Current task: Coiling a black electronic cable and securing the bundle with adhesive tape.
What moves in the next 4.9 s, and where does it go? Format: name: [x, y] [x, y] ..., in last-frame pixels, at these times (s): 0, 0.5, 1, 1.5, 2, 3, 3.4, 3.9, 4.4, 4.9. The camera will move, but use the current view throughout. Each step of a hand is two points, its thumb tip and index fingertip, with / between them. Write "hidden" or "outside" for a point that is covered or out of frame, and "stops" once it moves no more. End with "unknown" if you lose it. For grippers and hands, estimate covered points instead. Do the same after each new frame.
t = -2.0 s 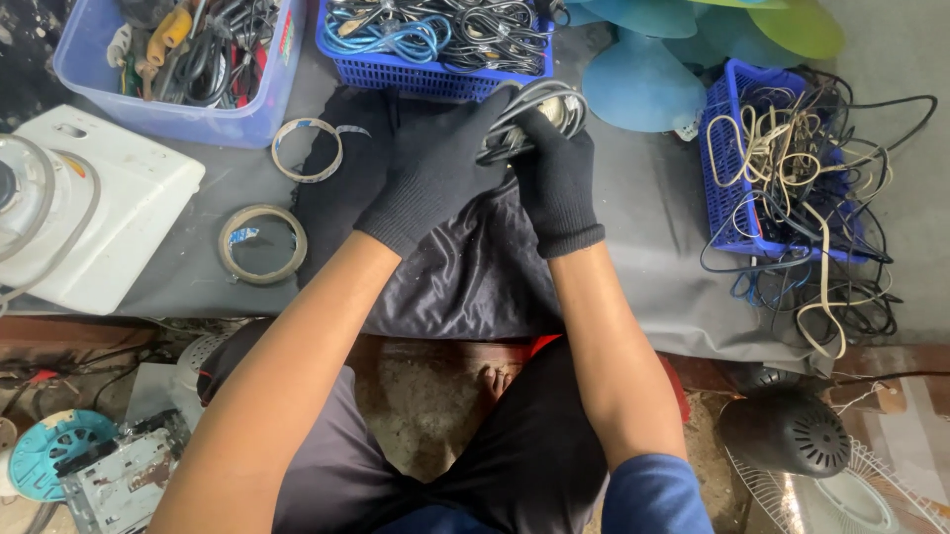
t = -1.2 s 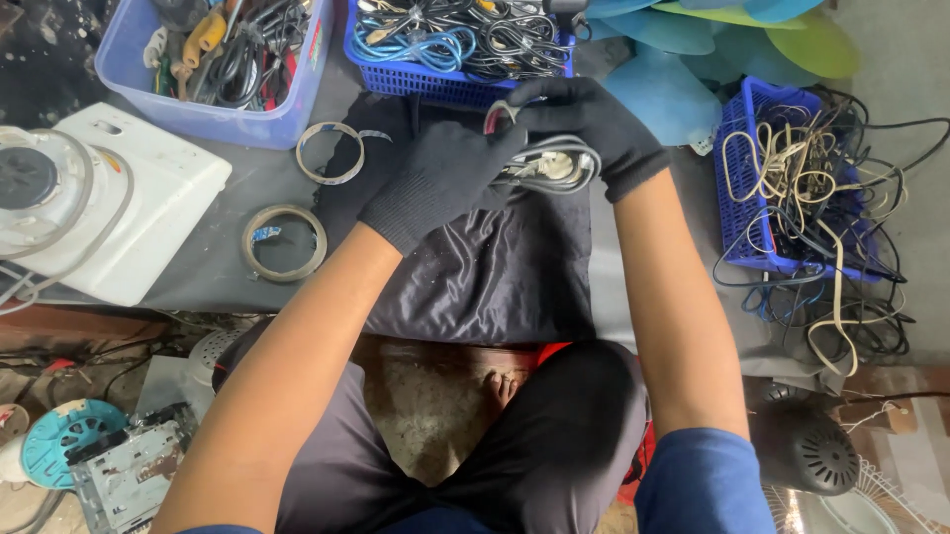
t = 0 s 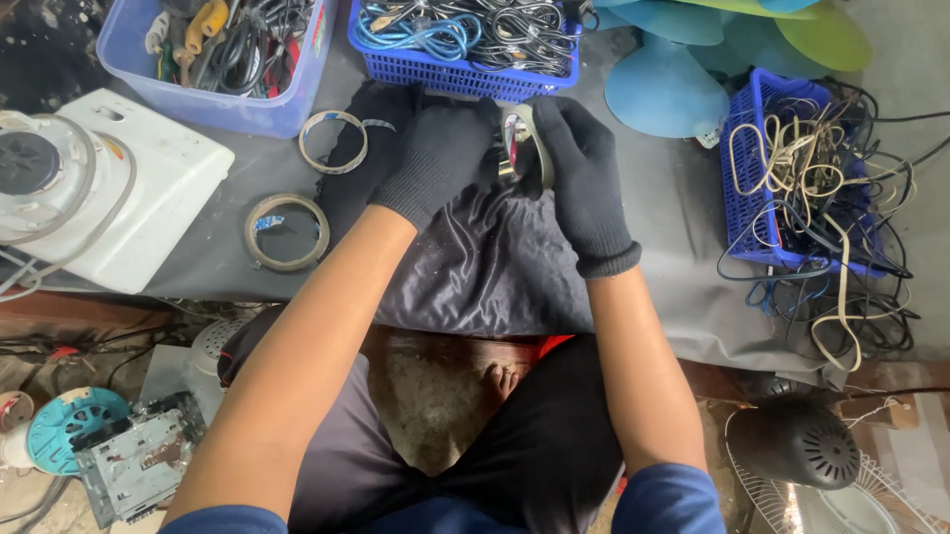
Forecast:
coiled black cable with beige plugs: [512, 131] [523, 117] [542, 121] [554, 126] [565, 129] [529, 121] [526, 129] [533, 163] [522, 157] [488, 140]
clear tape roll with red-and-white core: [527, 148] [519, 170] hidden hidden hidden [529, 178] [505, 164] [500, 121] [504, 82] [525, 93]
left hand: [469, 133]/[475, 128] [470, 130]/[482, 111] [509, 158]/[500, 116] [529, 177]/[516, 125] [548, 135]/[538, 137] [516, 101]/[498, 125] [512, 109]/[485, 129] [521, 142]/[498, 155] [512, 132]/[493, 151] [491, 103]/[495, 99]
right hand: [542, 100]/[521, 120] [535, 145]/[516, 166] [521, 120]/[507, 144] [529, 121]/[529, 94] [546, 122]/[552, 137] [525, 147]/[525, 118] [515, 151]/[508, 136] [516, 116]/[500, 114] [494, 77]/[512, 51] [523, 95]/[546, 81]

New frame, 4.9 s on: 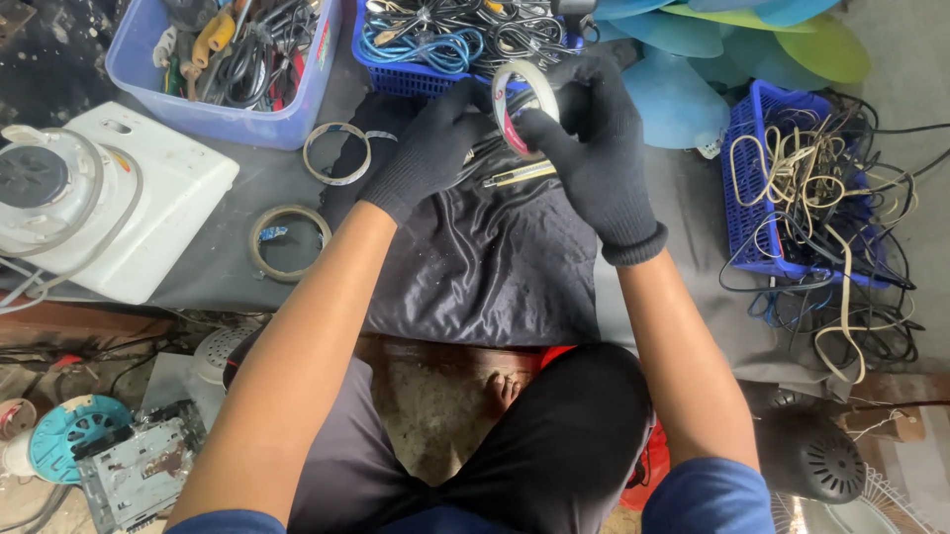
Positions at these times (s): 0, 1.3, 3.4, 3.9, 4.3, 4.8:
coiled black cable with beige plugs: [490, 153] [528, 170] [518, 155] [515, 155] [480, 102] [503, 106]
clear tape roll with red-and-white core: [525, 108] [509, 121] [504, 116] [508, 81] [515, 134] [509, 156]
left hand: [493, 116]/[497, 113] [514, 153]/[483, 162] [501, 133]/[463, 143] [498, 133]/[483, 154] [460, 92]/[469, 102] [499, 103]/[480, 133]
right hand: [524, 111]/[547, 98] [535, 116]/[522, 81] [555, 69]/[497, 81] [515, 81]/[528, 98] [501, 133]/[548, 180] [505, 151]/[479, 173]

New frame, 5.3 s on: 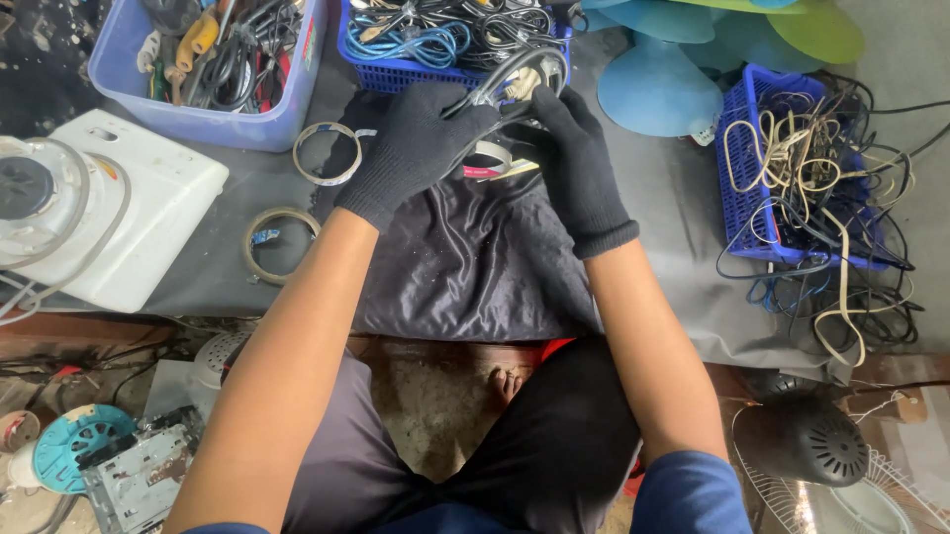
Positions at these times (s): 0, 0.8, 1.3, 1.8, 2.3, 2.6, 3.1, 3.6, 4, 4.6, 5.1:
coiled black cable with beige plugs: [497, 92] [467, 91] [472, 106] [492, 124] [521, 81] [518, 86] [510, 92] [517, 90] [505, 98] [500, 103] [496, 103]
clear tape roll with red-and-white core: [485, 160] [462, 156] [462, 161] [477, 178] [501, 126] [508, 130] [496, 133] [495, 134] [485, 140] [493, 155] [488, 157]
slim yellow utility knife: [517, 169] [514, 169] [587, 81] [581, 105] [612, 115] [604, 123] [592, 131] [600, 132] [593, 122] [587, 120] [584, 112]
left hand: [491, 109]/[451, 138] [460, 100]/[420, 122] [454, 106]/[430, 122] [463, 100]/[455, 128] [499, 131]/[425, 78] [522, 138]/[413, 69] [507, 137]/[416, 52] [503, 132]/[488, 88] [501, 151]/[501, 97] [486, 138]/[496, 103] [496, 148]/[494, 102]
right hand: [537, 96]/[521, 97] [516, 177]/[497, 149] [584, 101]/[575, 92] [537, 87]/[545, 120] [583, 73]/[590, 128] [573, 83]/[583, 133] [562, 92]/[570, 136] [571, 91]/[573, 125] [560, 90]/[570, 139] [555, 88]/[565, 132] [551, 95]/[536, 109]

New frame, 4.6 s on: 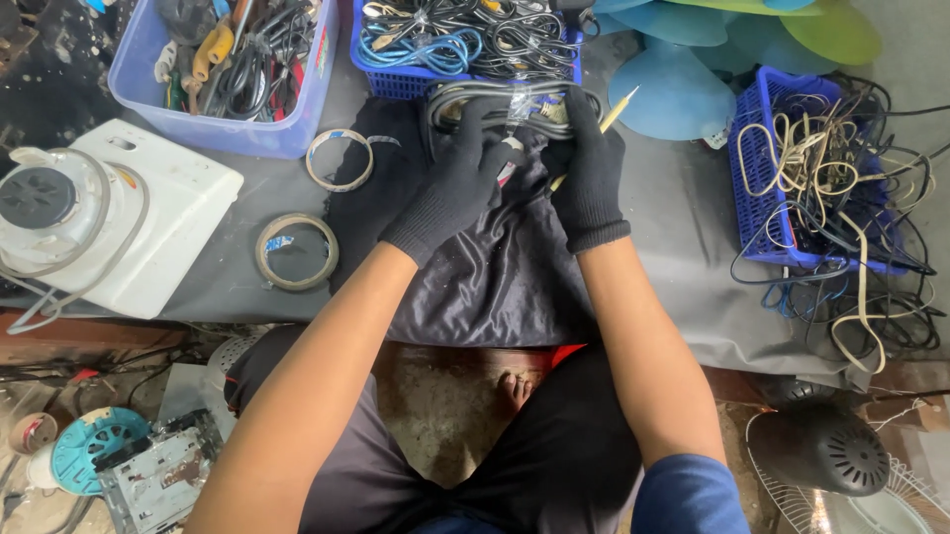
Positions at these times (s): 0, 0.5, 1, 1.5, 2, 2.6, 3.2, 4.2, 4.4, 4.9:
coiled black cable with beige plugs: [514, 108] [509, 109] [516, 102] [518, 102] [509, 101] [509, 98] [503, 100] [491, 95] [497, 95] [500, 98]
clear tape roll with red-and-white core: [506, 160] [501, 162] [503, 153] [499, 149] [496, 145] [498, 140] [496, 154] [497, 150] [492, 156] [481, 167]
slim yellow utility knife: [604, 126] [599, 118] [609, 117] [608, 119] [600, 118] [603, 121] [594, 117] [585, 125] [589, 123] [594, 121]
left hand: [500, 144]/[509, 108] [509, 153]/[507, 108] [507, 154]/[491, 126] [503, 154]/[497, 112] [504, 135]/[494, 95] [488, 113]/[502, 106] [478, 119]/[486, 124] [474, 116]/[441, 95] [470, 147]/[471, 93] [462, 152]/[459, 89]
right hand: [569, 93]/[579, 137] [565, 100]/[550, 114] [578, 94]/[563, 89] [578, 92]/[561, 90] [570, 96]/[555, 88] [574, 92]/[557, 89] [565, 92]/[555, 85] [555, 94]/[540, 115] [562, 92]/[548, 115] [562, 94]/[560, 127]

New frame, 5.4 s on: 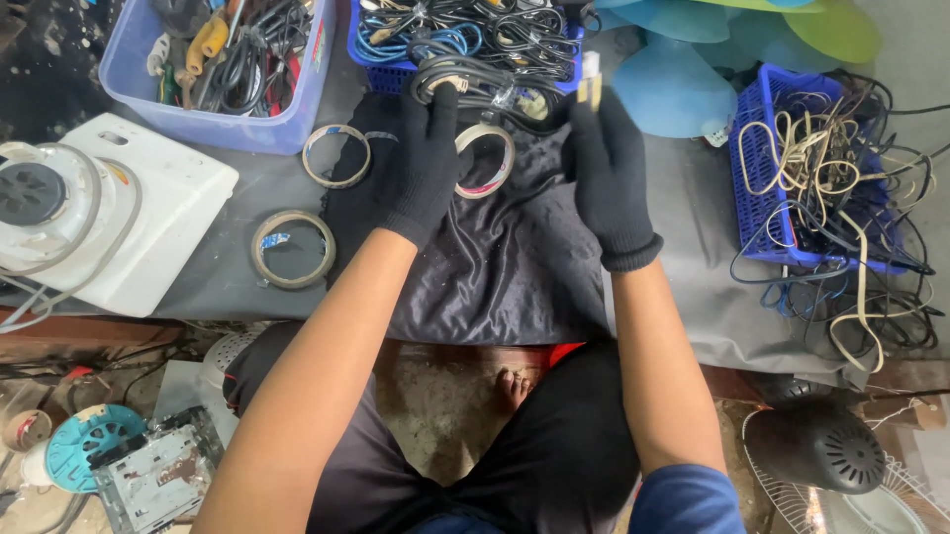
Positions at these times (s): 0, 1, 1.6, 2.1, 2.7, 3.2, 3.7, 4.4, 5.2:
coiled black cable with beige plugs: [493, 92] [488, 89] [494, 92] [502, 87] [520, 102] [556, 83] [544, 84] [495, 107] [492, 107]
clear tape roll with red-and-white core: [481, 160] [470, 155] [475, 158] [479, 155] [492, 162] [462, 124] [465, 144] [468, 170] [468, 170]
slim yellow utility knife: [589, 92] [534, 137] [516, 137] [548, 152] [544, 168] stops
left hand: [467, 154]/[449, 87] [449, 93]/[425, 63] [456, 90]/[446, 66] [459, 88]/[453, 63] [483, 104]/[481, 73] [479, 130]/[481, 65] [508, 153]/[503, 102] [505, 83]/[493, 74] [516, 81]/[497, 66]
right hand: [584, 109]/[559, 118] [538, 162]/[519, 121] [530, 158]/[499, 116] [536, 160]/[529, 137] [516, 140]/[544, 67] [561, 123]/[574, 84] [551, 127]/[552, 77] [506, 128]/[496, 110] [498, 137]/[506, 108]

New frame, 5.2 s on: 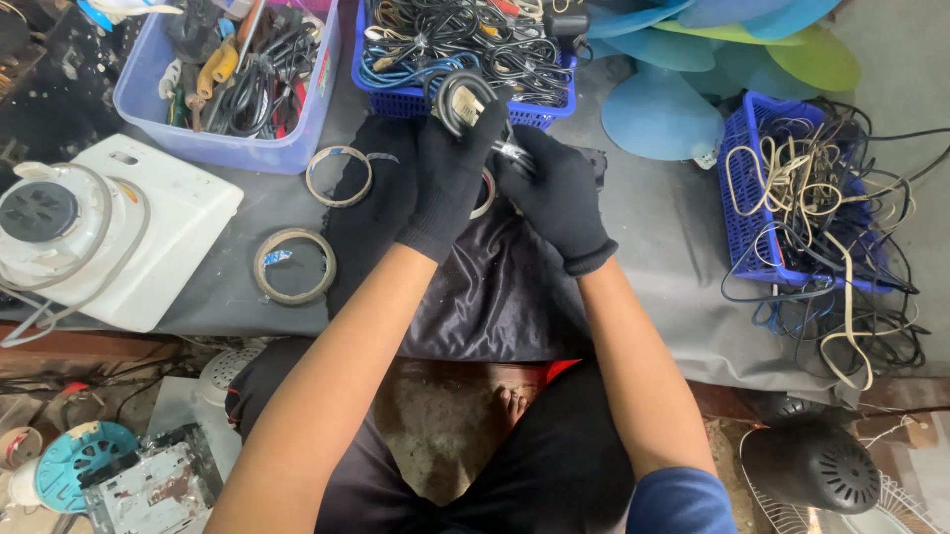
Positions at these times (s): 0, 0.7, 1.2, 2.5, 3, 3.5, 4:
coiled black cable with beige plugs: [493, 133] [493, 135] [489, 137] outside outside stops
left hand: [515, 109]/[497, 95] [512, 105]/[499, 111] [480, 103]/[494, 121] [498, 113]/[496, 58] [496, 119]/[497, 74] [499, 123]/[505, 77] [498, 123]/[502, 89]
right hand: [498, 161]/[505, 134] [500, 166]/[510, 144] [491, 157]/[512, 179] [514, 27]/outside [508, 22]/outside [520, 53]/[520, 2] [497, 82]/[508, 17]

